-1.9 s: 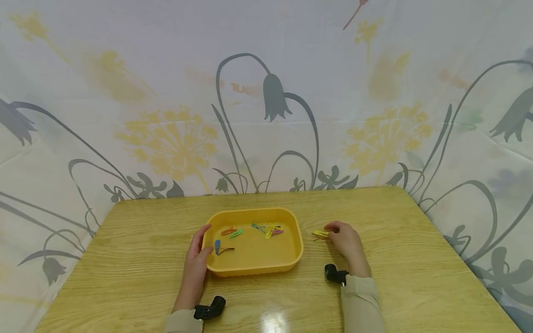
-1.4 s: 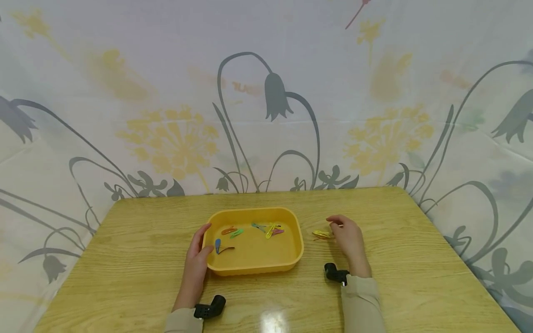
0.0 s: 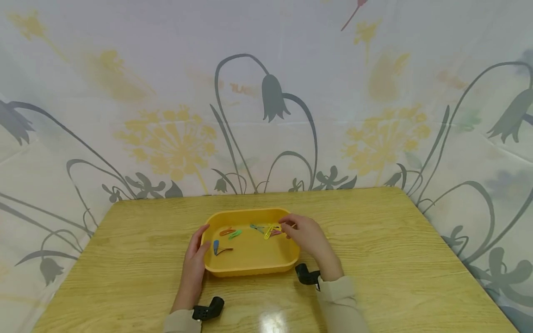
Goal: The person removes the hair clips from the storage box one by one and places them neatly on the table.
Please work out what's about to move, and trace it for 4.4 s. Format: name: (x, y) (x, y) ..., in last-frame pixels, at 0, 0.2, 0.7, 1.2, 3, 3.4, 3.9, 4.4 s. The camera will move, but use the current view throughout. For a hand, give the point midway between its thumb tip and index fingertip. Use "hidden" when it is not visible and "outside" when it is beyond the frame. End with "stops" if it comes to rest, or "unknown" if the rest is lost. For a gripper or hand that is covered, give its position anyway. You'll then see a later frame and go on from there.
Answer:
dark brown hair clip: (225, 251) (225, 251) (225, 251) (225, 251) hidden (225, 256) (231, 253) (249, 248)
right hand: (281, 225) (274, 229) (251, 251) (236, 254) (228, 259) (226, 251) (231, 247) (248, 242)

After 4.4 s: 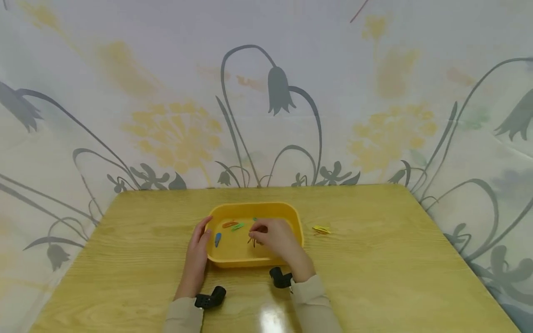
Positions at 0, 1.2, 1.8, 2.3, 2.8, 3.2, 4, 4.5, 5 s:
dark brown hair clip: (252, 240) (298, 227) (300, 227) (299, 227) (299, 221) (306, 221) (318, 219) (323, 218) (326, 220)
right hand: (251, 235) (300, 219) (305, 222) (305, 226) (305, 225) (311, 224) (323, 219) (329, 217) (332, 219)

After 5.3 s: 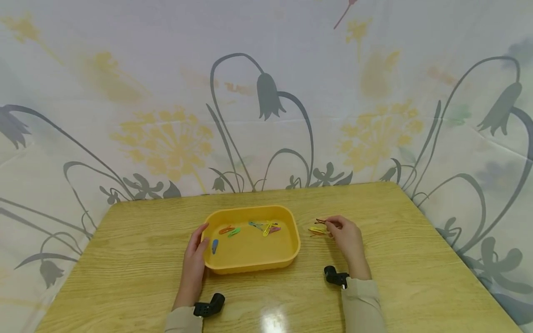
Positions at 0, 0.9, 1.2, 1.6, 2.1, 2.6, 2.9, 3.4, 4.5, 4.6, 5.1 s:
right hand: (328, 221) (333, 225) (333, 226) (332, 226) (332, 227) (331, 225) (332, 222) (327, 217) (309, 214) (307, 214) (296, 215)

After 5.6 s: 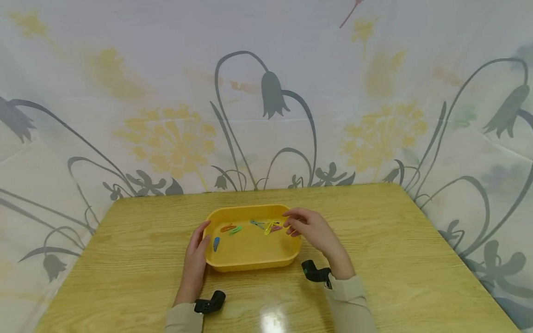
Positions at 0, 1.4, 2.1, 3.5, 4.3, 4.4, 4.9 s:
pink-purple hair clip: (276, 228) (277, 229) hidden (266, 235) (264, 226) (265, 225) (276, 227)
right hand: (287, 217) (277, 219) (274, 230) (266, 228) (265, 215) (267, 216) (280, 219)

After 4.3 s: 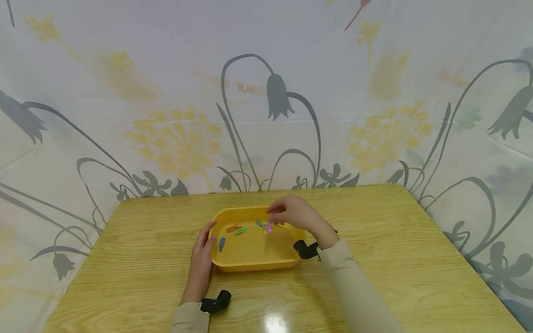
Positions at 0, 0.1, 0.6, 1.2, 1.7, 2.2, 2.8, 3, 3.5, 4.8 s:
pink-purple hair clip: (269, 227) (270, 225) (281, 227) (290, 231) (289, 229) (292, 228) (304, 227) (307, 226) (311, 227) (331, 230)
right hand: (270, 215) (272, 216) (285, 219) (295, 222) (295, 224) (298, 222) (308, 218) (311, 217) (317, 217) (335, 222)

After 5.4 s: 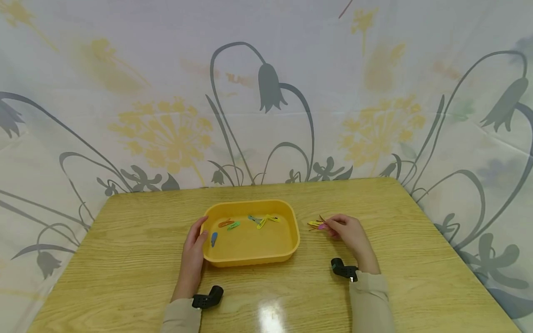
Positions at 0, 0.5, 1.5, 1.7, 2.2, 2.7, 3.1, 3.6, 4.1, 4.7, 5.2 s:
right hand: (328, 221) (332, 224) (332, 228) (331, 229) (331, 228) (331, 228) (332, 228) (334, 223) (330, 216) (314, 213) (301, 213)

